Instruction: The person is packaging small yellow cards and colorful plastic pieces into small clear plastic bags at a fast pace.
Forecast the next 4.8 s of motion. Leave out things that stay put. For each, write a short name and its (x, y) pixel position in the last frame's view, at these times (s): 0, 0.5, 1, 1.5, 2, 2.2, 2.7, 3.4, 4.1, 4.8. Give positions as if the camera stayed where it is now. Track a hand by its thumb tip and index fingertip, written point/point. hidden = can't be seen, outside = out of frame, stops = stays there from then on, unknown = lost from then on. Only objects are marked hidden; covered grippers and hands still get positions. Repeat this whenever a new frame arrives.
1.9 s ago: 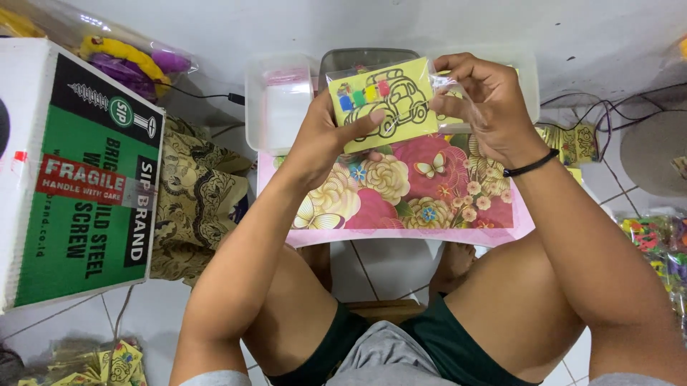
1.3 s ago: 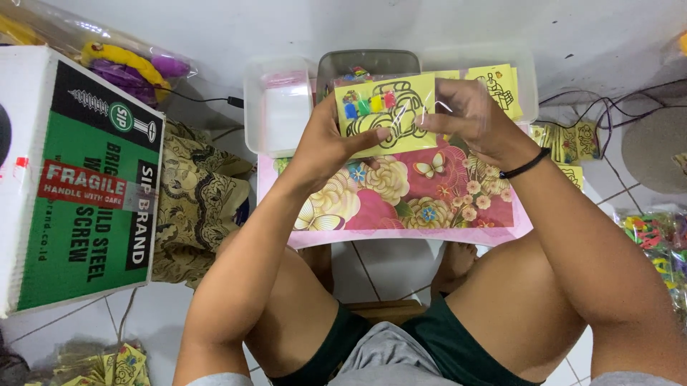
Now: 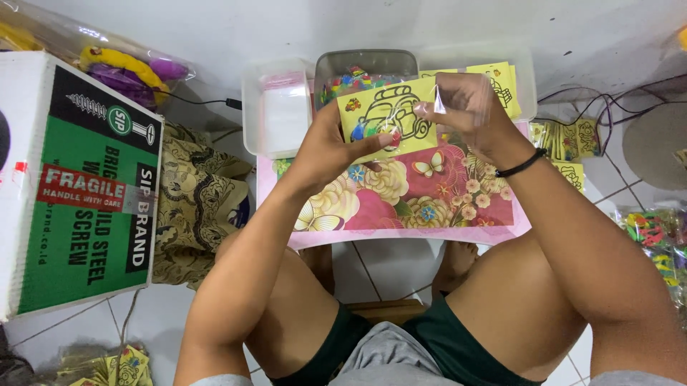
clear packet with yellow car card and colorful pieces: (389, 120) (394, 131) (394, 132) (394, 130) (395, 132) (396, 134) (399, 134) (367, 84) (401, 134) (396, 119)
left hand: (386, 136)/(378, 109) (366, 119)/(374, 116) (365, 117)/(376, 119) (362, 113)/(375, 115) (365, 115)/(377, 117) (365, 114)/(377, 119) (372, 117)/(388, 117) (331, 85)/(347, 79) (371, 111)/(354, 68) (367, 104)/(355, 69)
right hand: (420, 107)/(434, 114) (406, 111)/(415, 123) (416, 110)/(418, 112) (411, 129)/(415, 122) (410, 129)/(416, 117) (413, 134)/(419, 120) (411, 140)/(416, 123) (430, 112)/(419, 89) (430, 89)/(430, 85) (427, 101)/(416, 73)

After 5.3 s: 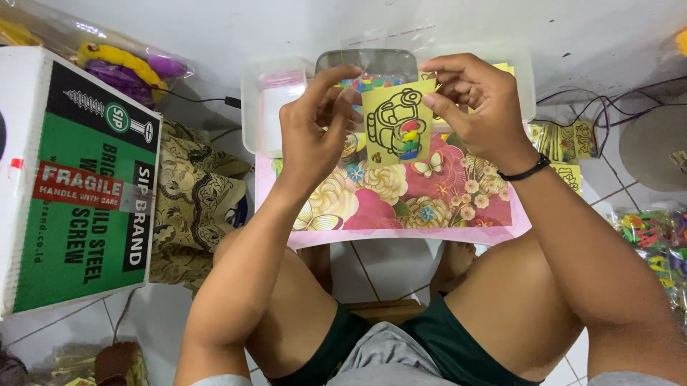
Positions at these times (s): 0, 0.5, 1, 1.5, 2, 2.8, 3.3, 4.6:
clear packet with yellow car card and colorful pieces: (397, 120) (398, 118) (394, 129) (389, 118) (388, 143) (390, 147) (390, 152) (379, 168)
left hand: (353, 97)/(358, 73) (358, 102)/(359, 100) (357, 98)/(360, 101) (361, 105)/(356, 119) (366, 118)/(361, 129) (369, 115)/(361, 131) (373, 118)/(367, 129) (376, 126)/(371, 131)
right hand: (428, 104)/(424, 69) (425, 102)/(421, 91) (427, 106)/(428, 95) (432, 95)/(423, 80) (419, 118)/(409, 119) (417, 124)/(406, 125) (416, 126)/(407, 129) (398, 143)/(400, 152)

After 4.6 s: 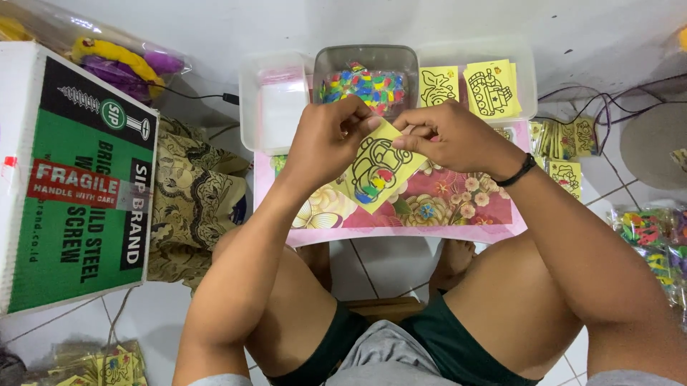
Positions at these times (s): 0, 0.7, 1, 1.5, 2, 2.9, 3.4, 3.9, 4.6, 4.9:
clear packet with yellow car card and colorful pieces: (379, 165) (413, 139) (458, 114) (585, 85) (646, 134) (537, 216) (536, 216) hidden hidden hidden
left hand: (376, 122)/(371, 127) (365, 121)/(361, 130) (377, 128)/(367, 133) (387, 130)/(385, 127) (393, 135)/(387, 135) (398, 140)/(388, 142) (399, 144)/(392, 146) (391, 146)/(384, 143) (355, 179)/(338, 178) (349, 179)/(333, 178)
right hand: (398, 139)/(401, 149) (434, 113)/(435, 124) (487, 97)/(483, 87) (630, 73)/(639, 70) (680, 154)/(668, 150) (546, 230)/(546, 234) (530, 230)/(539, 236) (592, 160)/(600, 150) (368, 93)/(360, 74) (290, 111)/(291, 106)

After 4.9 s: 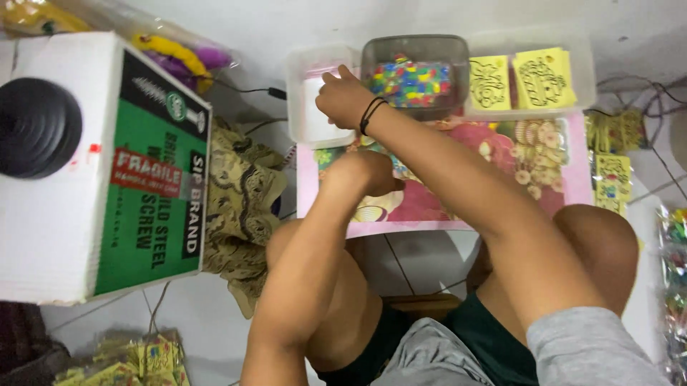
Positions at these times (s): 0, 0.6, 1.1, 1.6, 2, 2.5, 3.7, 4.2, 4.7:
small clear plastic bag: hidden hidden (384, 79) (424, 94) (464, 96) (468, 111) (465, 98) stops
yellow card with tank drawing: (543, 78) (543, 78) (543, 78) (543, 78) (543, 78) (543, 78) (543, 78) (543, 78) (530, 93)
left hand: (398, 184)/(380, 183) (400, 183)/(385, 175) (379, 135)/(402, 122) (417, 93)/(419, 87) (444, 110)/(447, 120) (458, 126)/(459, 126) (453, 119)/(442, 127) (450, 123)/(438, 129) (449, 125)/(435, 131)
right hand: (337, 116)/(338, 111) (342, 111)/(340, 115) (419, 61)/(401, 54) (459, 125)/(445, 112) (502, 93)/(523, 74) (485, 123)/(496, 121) (533, 91)/(528, 88) (519, 119)/(540, 92) (524, 111)/(541, 89)

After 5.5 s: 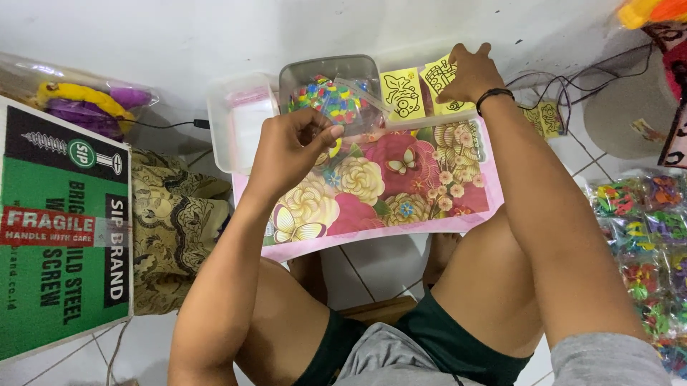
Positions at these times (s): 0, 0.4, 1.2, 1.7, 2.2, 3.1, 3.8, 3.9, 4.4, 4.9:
small clear plastic bag: (352, 112) (354, 110) (346, 113) (347, 118) (346, 122) (353, 126) (354, 112) (354, 109) (349, 130) (345, 144)
yellow card with tank drawing: (447, 84) (439, 63) (397, 66) (388, 74) (372, 96) (336, 132) (331, 117) (332, 113) (320, 150) (313, 166)
left hand: (340, 132)/(331, 139) (343, 131)/(331, 140) (345, 133)/(333, 144) (345, 133)/(335, 145) (340, 130)/(336, 147) (348, 132)/(338, 151) (335, 114)/(323, 146) (334, 114)/(322, 145) (337, 121)/(340, 138) (345, 127)/(342, 149)
right hand: (446, 103)/(454, 64) (460, 71)/(443, 41) (437, 48)/(451, 18) (427, 56)/(442, 10) (411, 73)/(415, 37) (374, 97)/(359, 79) (392, 86)/(388, 75) (393, 82)/(392, 67) (379, 120)/(367, 113) (373, 149)/(365, 130)

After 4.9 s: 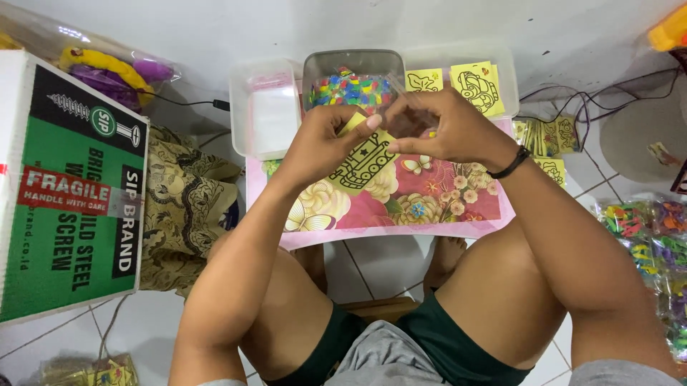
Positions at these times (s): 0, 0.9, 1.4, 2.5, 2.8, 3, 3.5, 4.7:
small clear plastic bag: (370, 139) (380, 69) (347, 75) (320, 71) (324, 72) (328, 71) stops
yellow card with tank drawing: (360, 153) (366, 73) (333, 75) (302, 73) (306, 75) (309, 74) stops
left hand: (373, 122)/(367, 145) (348, 99)/(349, 84) (321, 85)/(310, 55) (289, 83)/(279, 58) (292, 86)/(286, 63) (296, 85)/(289, 63) stops
right hand: (398, 147)/(392, 128) (411, 83)/(420, 63) (407, 74)/(396, 79) (362, 125)/(347, 95) (362, 110)/(351, 99) (331, 116)/(313, 94) (353, 116)/(324, 98) (385, 61)/(381, 75)

